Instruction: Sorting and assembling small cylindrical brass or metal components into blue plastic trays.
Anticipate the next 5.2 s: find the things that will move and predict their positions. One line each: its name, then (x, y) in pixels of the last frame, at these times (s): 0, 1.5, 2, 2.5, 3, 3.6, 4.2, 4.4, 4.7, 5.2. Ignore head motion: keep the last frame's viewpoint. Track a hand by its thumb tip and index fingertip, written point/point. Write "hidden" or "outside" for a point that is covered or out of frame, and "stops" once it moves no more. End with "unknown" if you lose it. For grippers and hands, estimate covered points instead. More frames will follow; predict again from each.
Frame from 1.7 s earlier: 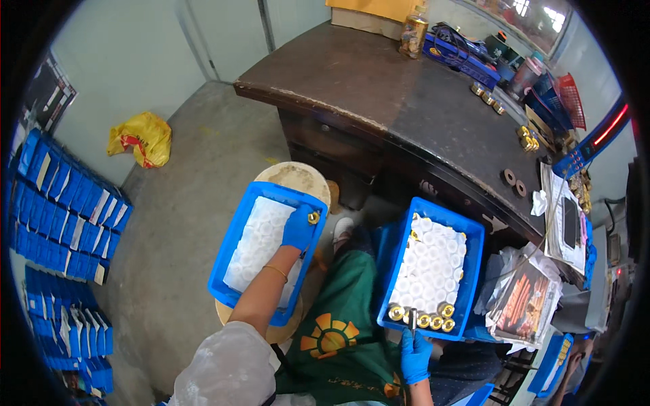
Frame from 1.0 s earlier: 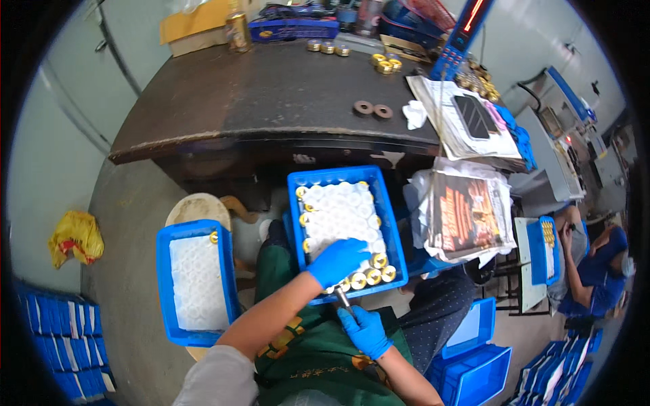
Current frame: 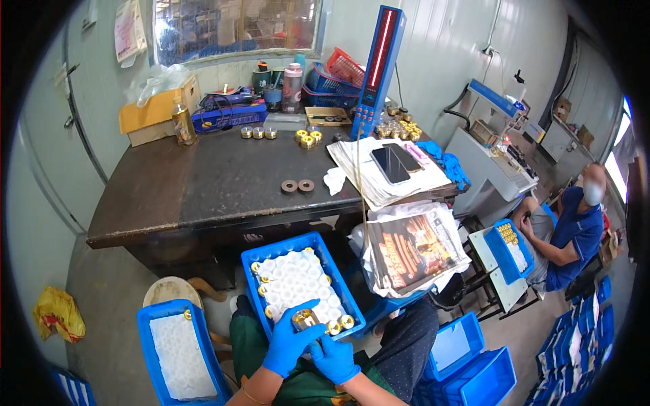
steel gauge probe: (314, 331) (311, 335) (330, 331) (326, 342) (310, 342) (302, 340) (293, 337) (297, 343) (313, 338) (305, 349)
brass cylindrical part: (304, 320) (179, 320) stops
brass cylindrical part: (295, 342) (295, 342) (295, 342) (296, 338) (301, 329) (314, 333) (274, 324) (220, 307) (165, 323) (171, 318)
left hand: (319, 328)/(315, 306) (187, 317)/(179, 316) (241, 316)/(231, 301) (300, 335)/(295, 314) (306, 342)/(309, 318) (302, 331)/(310, 310) (281, 332)/(266, 306) (229, 315)/(216, 301) (173, 319)/(168, 319) (254, 318)/(250, 301)
right hand: (310, 341)/(317, 341) (312, 348)/(316, 354) (328, 345)/(331, 355) (324, 356)/(327, 365) (306, 353)/(306, 356) (307, 350)/(306, 344) (288, 352)/(294, 349) (299, 356)/(304, 359) (316, 349)/(319, 362) (306, 361)/(311, 369)

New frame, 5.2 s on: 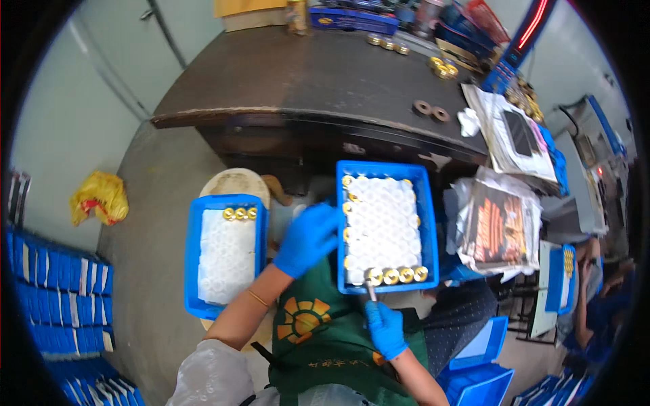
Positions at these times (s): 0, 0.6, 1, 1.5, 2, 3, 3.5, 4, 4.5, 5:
steel gauge probe: (371, 291) (394, 282) (388, 287) hidden hidden (383, 285) (378, 299) (382, 289) (389, 293) (366, 286)
brass cylindrical part: (374, 276) (401, 261) (397, 276) (431, 295) (411, 284) (219, 212) (213, 216) stops
brass cylindrical part: (390, 276) (390, 276) (390, 276) (390, 276) (390, 276) (390, 276) (388, 274) (396, 280) (412, 288) (437, 296)
left hand: (327, 240)/(330, 219) (396, 272)/(409, 248) (403, 290)/(409, 256) (416, 289)/(423, 260) (403, 295)/(394, 246) (245, 210)/(231, 199) (382, 279)/(387, 272) (393, 289)/(396, 257) (403, 291)/(413, 267) (420, 308)/(409, 256)
right hand: (367, 306)/(366, 315) (387, 301)/(379, 306) (381, 295)/(385, 299) (396, 307)/(402, 290) (378, 299)/(380, 292) (374, 300)/(373, 308) (374, 314)/(373, 318) (373, 300)/(372, 301) (375, 302)/(378, 299) (384, 305)/(382, 296)

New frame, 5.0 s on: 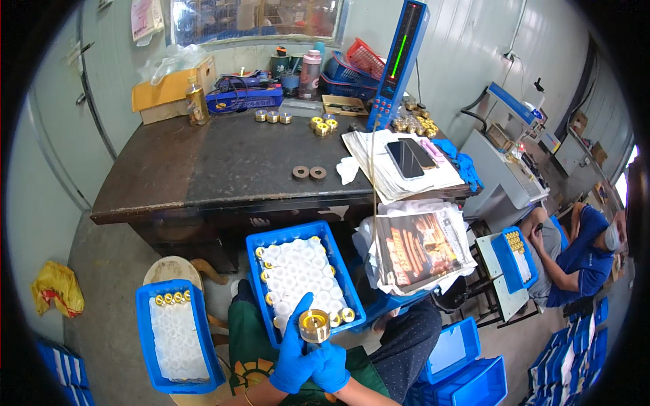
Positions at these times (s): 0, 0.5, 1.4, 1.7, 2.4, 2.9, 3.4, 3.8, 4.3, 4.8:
steel gauge probe: (294, 336) (281, 335) (292, 340) (295, 344) (327, 330) (316, 328) (311, 328) (307, 328) (302, 328) (312, 329)
brass cylindrical part: (314, 326) (224, 294) (151, 302) stops
brass cylindrical part: (334, 319) (334, 319) (334, 319) (334, 319) (326, 302) (309, 317) (326, 327) (321, 327) (173, 302) (184, 306)
left hand: (324, 340)/(308, 301) (232, 302)/(224, 290) (151, 304)/(149, 304) (203, 287)/(191, 275) (330, 310)/(331, 288) (326, 329)/(320, 302) (321, 327)/(319, 298) (325, 340)/(307, 296) (188, 305)/(172, 290) (194, 308)/(171, 295)
right hand: (306, 346)/(305, 339) (284, 345)/(292, 349) (294, 352)/(299, 362) (297, 357)/(303, 364) (328, 344)/(325, 351) (310, 339)/(317, 341) (314, 343)/(314, 332) (308, 346)/(312, 330) (300, 343)/(303, 350) (312, 342)/(313, 351)

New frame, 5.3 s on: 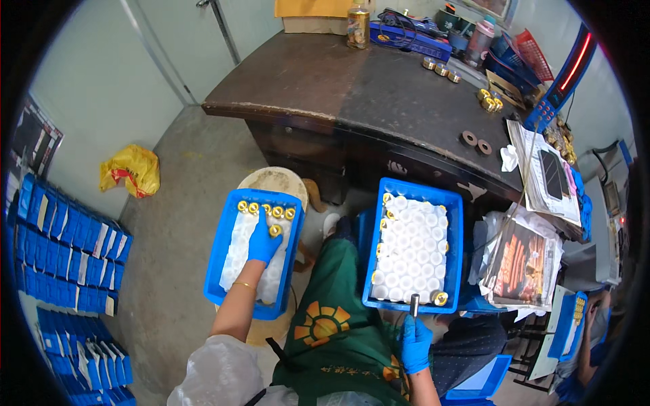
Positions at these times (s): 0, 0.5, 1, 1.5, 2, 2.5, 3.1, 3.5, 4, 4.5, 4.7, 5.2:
steel gauge probe: (414, 306) (415, 311) (415, 321) (431, 301) (427, 307) (406, 305) (384, 303) (404, 298) (404, 299) (453, 320) (469, 320) (477, 329)
white paper liner: (411, 250) (411, 250) (411, 250) (411, 250) (411, 250) (411, 250) (411, 250) (411, 250) (411, 244) (435, 223) (494, 235) (516, 252)
brass cylindrical part: (440, 297) (440, 297) (436, 298) (441, 287) (440, 296) (457, 312) (350, 239) (265, 225) stops
left hand: (279, 236)/(261, 210) (326, 226)/(319, 198) (437, 298)/(443, 291) (435, 301)/(447, 280) (442, 312)/(447, 288) (454, 333)/(455, 282) (347, 249)/(340, 223) (266, 227)/(255, 207) (392, 281)/(401, 272) (432, 236)/(434, 236) (512, 265)/(507, 261) (530, 273)/(527, 260)
right hand: (405, 318)/(401, 330) (402, 323)/(398, 331) (405, 333)/(401, 336) (420, 317)/(407, 322) (413, 315)/(414, 318) (421, 323)/(425, 313) (380, 314)/(383, 320) (398, 313)/(395, 320) (399, 313)/(396, 317) (448, 330)/(432, 341) (461, 330)/(445, 343) (469, 337)/(454, 349)

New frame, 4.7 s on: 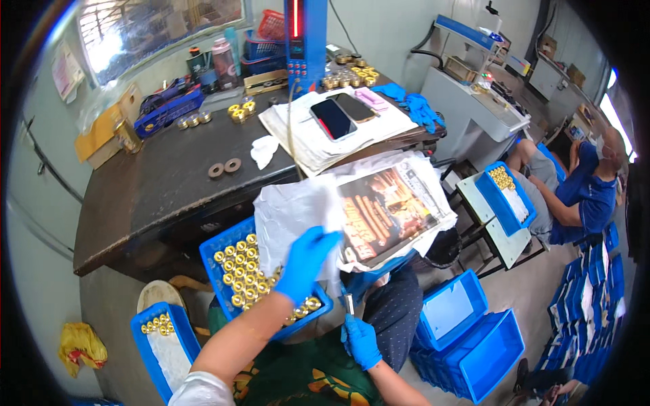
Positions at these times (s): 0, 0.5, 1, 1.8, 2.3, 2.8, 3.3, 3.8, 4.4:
steel gauge probe: (348, 304) (363, 307) (342, 310) (265, 325) (261, 326) (262, 328) (263, 329) (264, 331) (269, 332)
white paper liner: (296, 225) (364, 206) (371, 217) stops
brass cylindrical part: hidden hidden hidden (241, 304) (239, 321) (246, 340) (240, 335) (155, 331) (162, 334)
left hand: (329, 238)/(330, 234) (390, 212)/(382, 202) (241, 281)/(242, 266) (245, 313)/(245, 282) (259, 331)/(248, 300) (232, 349)/(239, 308) (244, 347)/(218, 306) (160, 333)/(143, 323) (173, 334)/(146, 324)
right hand: (346, 318)/(342, 338) (360, 319)/(354, 338) (340, 323)/(337, 341) (264, 339)/(271, 350) (261, 340)/(265, 335) (252, 350)/(251, 334) (252, 350)/(253, 334) (265, 345)/(270, 344) (270, 347)/(276, 347)

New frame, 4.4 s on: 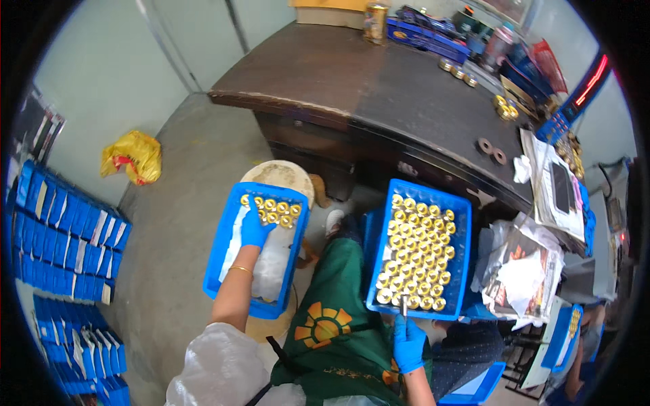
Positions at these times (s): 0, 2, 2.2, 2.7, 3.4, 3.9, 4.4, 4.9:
steel gauge probe: (404, 306) hidden hidden (403, 296) (407, 299) (414, 312) (428, 291) (416, 293)
brass cylindrical part: hidden (495, 322) (491, 322) (328, 224) (250, 201) (257, 216) stops
brass cylindrical part: hidden hidden hidden hidden hidden (401, 215) (437, 278) (430, 288)
left hand: (277, 226)/(256, 197) (455, 311)/(466, 281) (455, 324)/(463, 282) (331, 235)/(325, 209) (277, 199)/(275, 191) (407, 221)/(405, 197) (435, 294)/(445, 270) (439, 303)/(445, 282)
right hand: (397, 320)/(395, 322) (428, 316)/(427, 312) (425, 321)/(426, 314) (393, 310)/(394, 315) (398, 312)/(398, 316) (404, 325)/(403, 331) (415, 306)/(407, 312) (411, 312)/(413, 309)

